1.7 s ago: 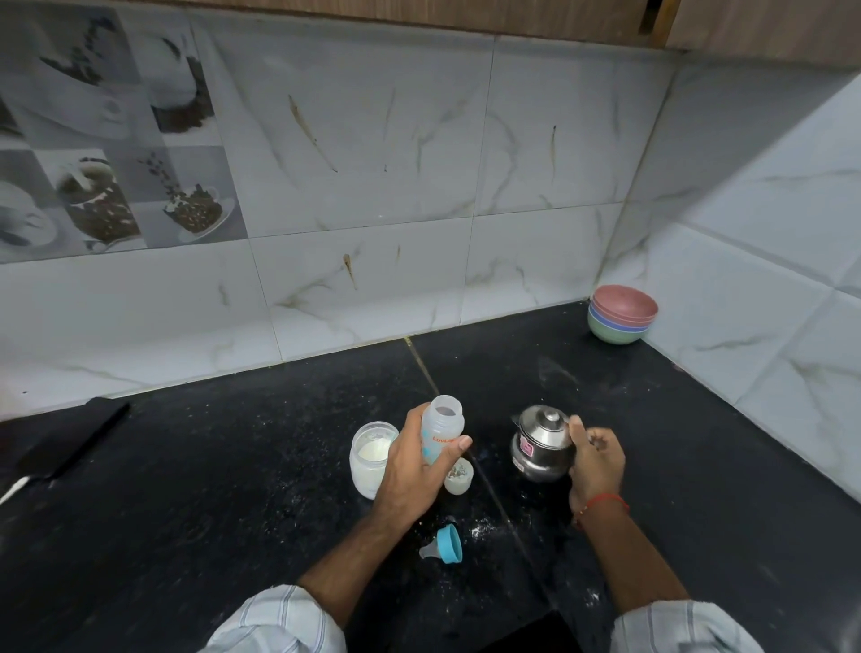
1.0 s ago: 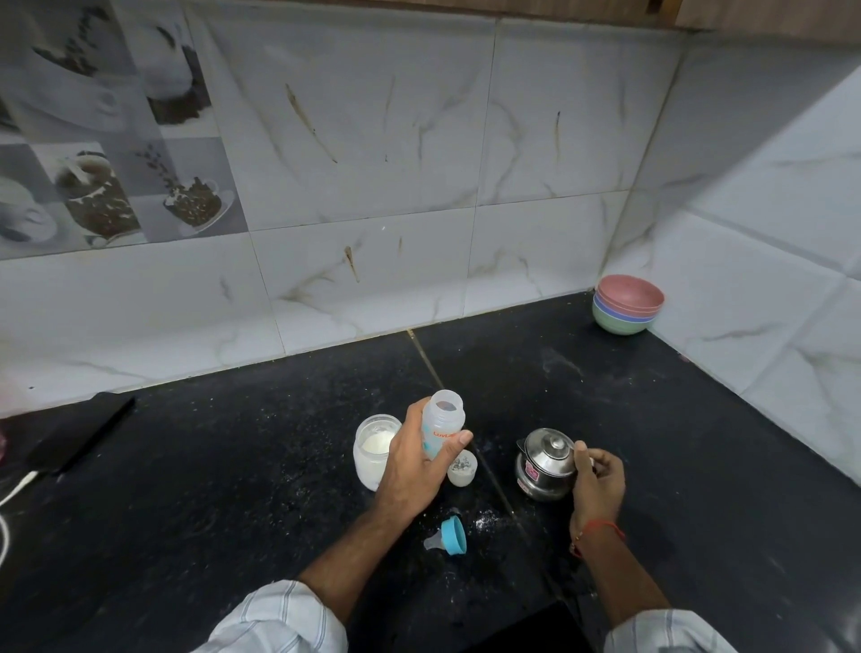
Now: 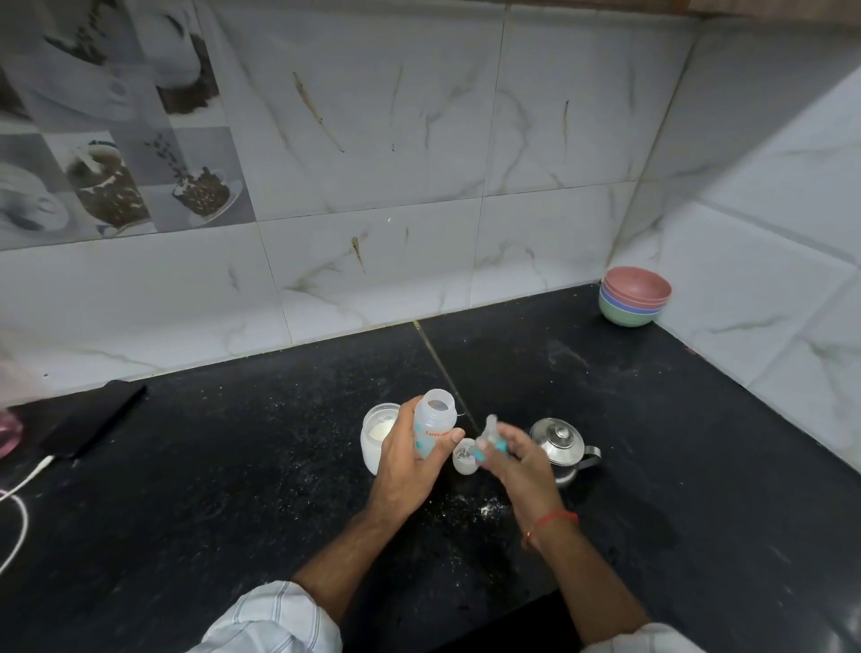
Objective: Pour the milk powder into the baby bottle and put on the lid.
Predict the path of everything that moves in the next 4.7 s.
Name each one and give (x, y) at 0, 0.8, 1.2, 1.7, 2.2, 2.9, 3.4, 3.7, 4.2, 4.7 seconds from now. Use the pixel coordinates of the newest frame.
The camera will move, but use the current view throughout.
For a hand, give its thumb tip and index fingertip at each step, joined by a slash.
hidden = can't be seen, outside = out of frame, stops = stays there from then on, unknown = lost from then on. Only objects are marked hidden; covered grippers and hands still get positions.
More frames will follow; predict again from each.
clear printed baby bottle: (433, 423) (450, 430) (450, 425) (450, 420) (468, 427) (467, 423) (458, 419) (457, 422) (473, 444) (474, 459)
blue bottle lid with nipple: (490, 442) (467, 402) (469, 395) (467, 393) (483, 394) (484, 391) (473, 390) (469, 393) (494, 415) (497, 431)
left hand: (458, 428)/(437, 397) (479, 433)/(460, 395) (478, 428)/(462, 391) (482, 425)/(460, 388) (495, 436)/(484, 402) (493, 427)/(483, 401) (484, 422)/(471, 393) (482, 426)/(469, 396) (503, 452)/(496, 420) (502, 477)/(508, 430)
right hand: (476, 445)/(482, 429) (459, 416)/(464, 385) (460, 412)/(481, 362) (493, 408)/(498, 374) (487, 391)/(481, 368) (476, 401)/(486, 368) (479, 404)/(496, 351) (484, 417)/(509, 351) (469, 419)/(493, 346) (455, 442)/(455, 363)

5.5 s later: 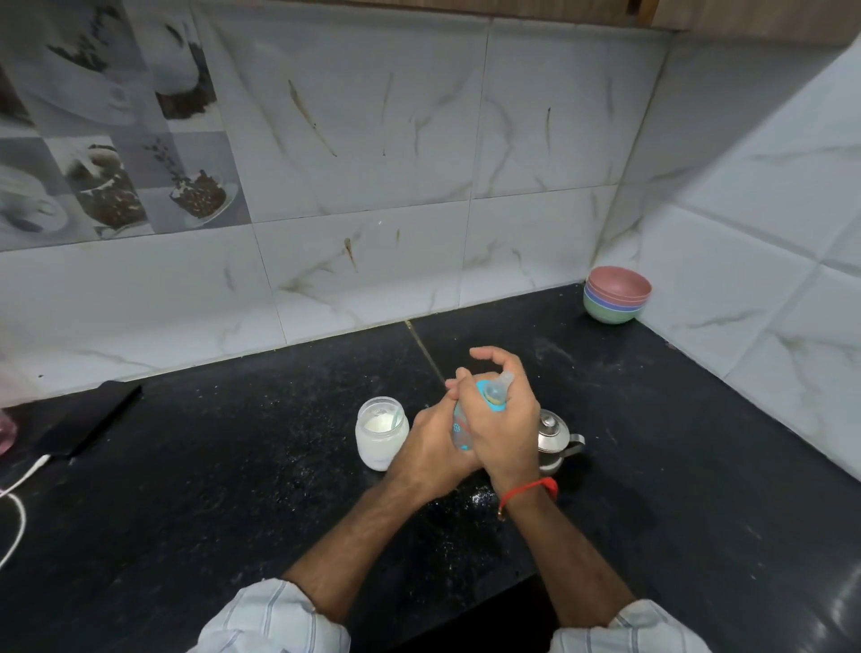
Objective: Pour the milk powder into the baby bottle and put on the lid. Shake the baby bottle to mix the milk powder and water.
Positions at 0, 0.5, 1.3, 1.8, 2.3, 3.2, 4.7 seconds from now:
clear printed baby bottle: (465, 425) (470, 414) (516, 340) (509, 357) (519, 334) (520, 335) (534, 317)
blue bottle lid with nipple: (492, 393) (478, 386) (570, 318) (543, 331) (563, 318) (559, 315) (584, 286)
left hand: (501, 440)/(490, 390) (498, 436)/(479, 380) (448, 400)/(437, 329) (448, 391)/(458, 351) (453, 392)/(462, 363) (463, 378)/(467, 355) (465, 369)/(464, 337)
right hand: (459, 373)/(473, 350) (445, 414)/(475, 337) (516, 335)/(606, 277) (500, 349)/(567, 286) (510, 337)/(587, 278) (512, 333)/(583, 272) (538, 300)/(629, 238)

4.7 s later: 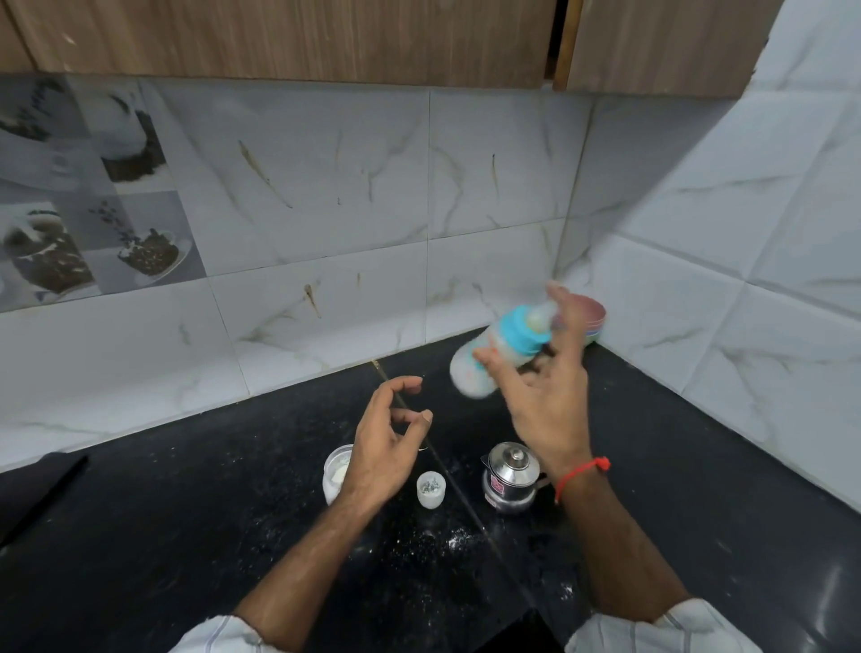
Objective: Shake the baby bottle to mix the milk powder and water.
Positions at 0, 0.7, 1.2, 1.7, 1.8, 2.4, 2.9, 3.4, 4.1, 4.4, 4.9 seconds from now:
clear printed baby bottle: (482, 361) (481, 304) (476, 293) (452, 309) (494, 280) (480, 322) (481, 330) (495, 315) (477, 393) (479, 392) (481, 380)
blue bottle lid with nipple: (525, 329) (555, 278) (551, 268) (516, 273) (576, 263) (543, 288) (543, 294) (556, 288) (498, 355) (504, 354) (514, 336)
left hand: (426, 413)/(423, 381) (427, 346)/(418, 314) (416, 339)/(407, 306) (409, 339)/(401, 304) (408, 339)/(400, 305) (410, 356)/(405, 323) (430, 354)/(427, 322) (412, 359)/(422, 328) (500, 425)/(497, 391) (504, 423)/(495, 391) (515, 395)/(488, 352)
right hand: (485, 344)/(559, 283) (490, 297)/(603, 230) (478, 286)/(594, 219) (458, 293)/(563, 217) (501, 268)/(620, 218) (499, 289)/(586, 241) (494, 302)/(576, 244) (491, 313)/(584, 240) (455, 326)/(485, 257) (465, 339)/(445, 287) (484, 324)/(480, 290)

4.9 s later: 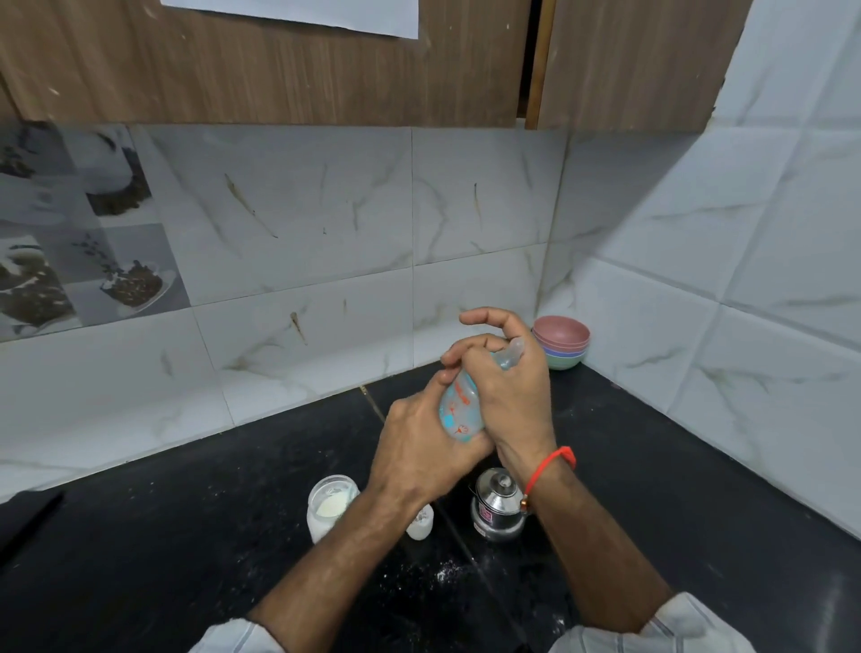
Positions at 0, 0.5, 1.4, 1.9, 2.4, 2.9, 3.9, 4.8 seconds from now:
clear printed baby bottle: (463, 409) (450, 392) (483, 376) (482, 333) (459, 364) (471, 345) (465, 362) (462, 364)
blue bottle lid with nipple: (494, 366) (463, 354) (509, 333) (532, 305) (492, 324) (493, 297) (495, 323) (484, 321)
left hand: (497, 424)/(469, 381) (474, 425)/(475, 392) (418, 401)/(420, 321) (408, 384)/(425, 334) (412, 384)/(429, 339) (418, 376)/(429, 335) (415, 378)/(428, 340) (417, 378)/(430, 342)
right hand: (464, 354)/(459, 321) (423, 396)/(455, 291) (459, 361)/(525, 281) (460, 329)/(546, 261) (435, 354)/(501, 272) (442, 331)/(498, 244) (439, 347)/(502, 272) (434, 352)/(484, 270)

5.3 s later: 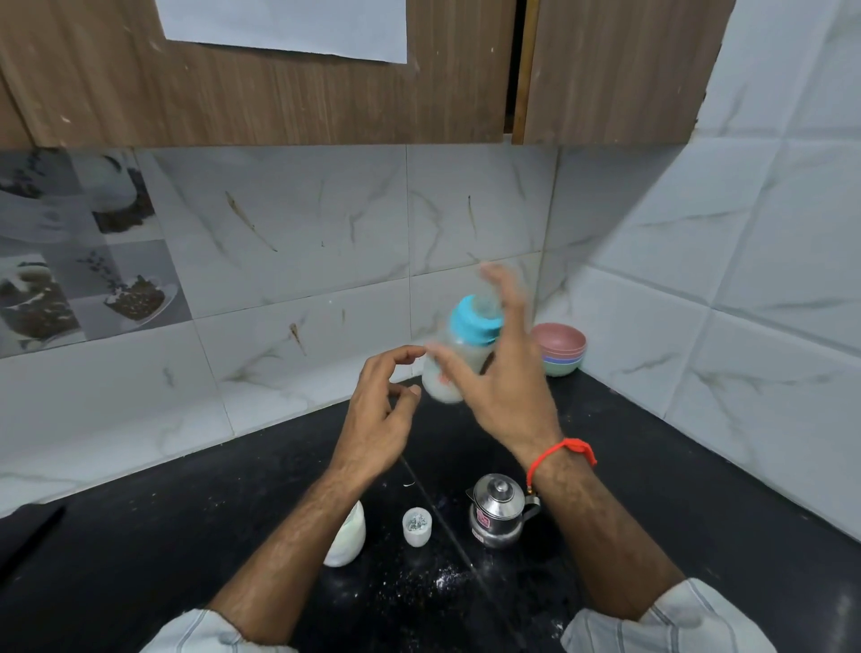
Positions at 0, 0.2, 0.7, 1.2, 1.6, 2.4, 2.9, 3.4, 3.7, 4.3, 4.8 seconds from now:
clear printed baby bottle: (452, 364) (450, 365) (448, 383) (470, 339) (450, 390) (473, 357) (459, 396) (460, 381) (461, 402) (471, 405) (481, 389)
blue bottle lid with nipple: (476, 319) (476, 322) (466, 339) (517, 305) (468, 346) (517, 325) (478, 351) (497, 340) (487, 355) (501, 363) (535, 367)
left hand: (413, 386)/(425, 350) (410, 388)/(423, 351) (404, 392)/(417, 355) (404, 392)/(419, 355) (406, 390)/(417, 353) (410, 398)/(422, 363) (410, 399)/(422, 365) (410, 401)/(426, 368) stops
right hand: (427, 353)/(471, 274) (423, 354)/(475, 274) (423, 363)/(477, 291) (451, 331)/(525, 260) (422, 375)/(468, 300) (454, 348)/(531, 284) (430, 380)/(477, 305) (445, 361)/(507, 295) (442, 372)/(500, 307) (456, 377)/(506, 319) (501, 357)/(531, 338)

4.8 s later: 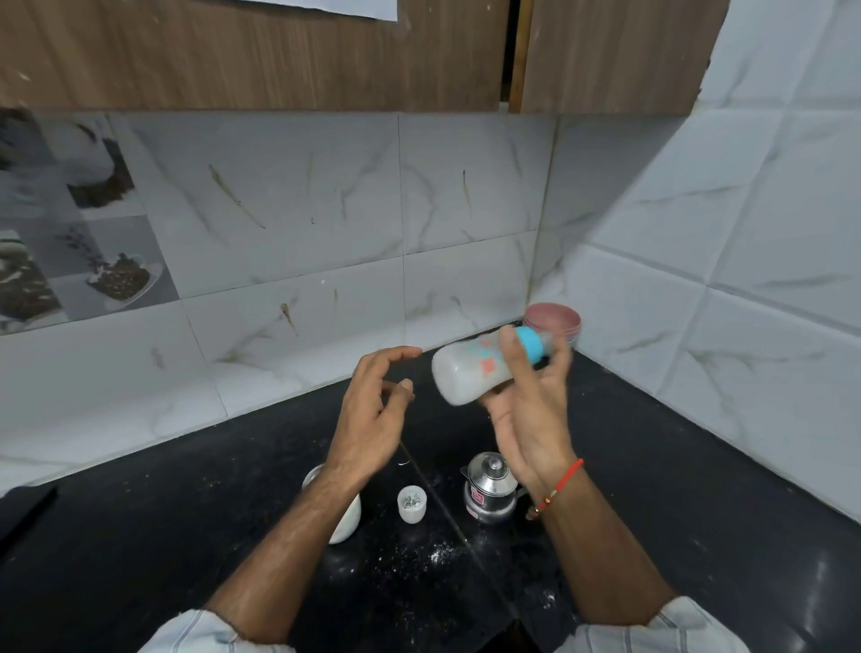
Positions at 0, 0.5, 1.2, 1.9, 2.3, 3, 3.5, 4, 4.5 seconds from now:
clear printed baby bottle: (475, 368) (487, 359) (462, 392) (465, 373) (468, 347) (449, 378) (469, 346) (453, 384) (461, 376)
blue bottle lid with nipple: (530, 345) (543, 344) (490, 351) (492, 333) (510, 312) (474, 333) (509, 310) (476, 343) (490, 331)
right hand: (495, 335)/(526, 316) (509, 332)/(532, 316) (445, 369)/(502, 306) (444, 352)/(501, 286) (450, 332)/(525, 269) (431, 352)/(480, 288) (451, 329)/(522, 268) (430, 364)/(481, 296) (451, 344)/(511, 281)

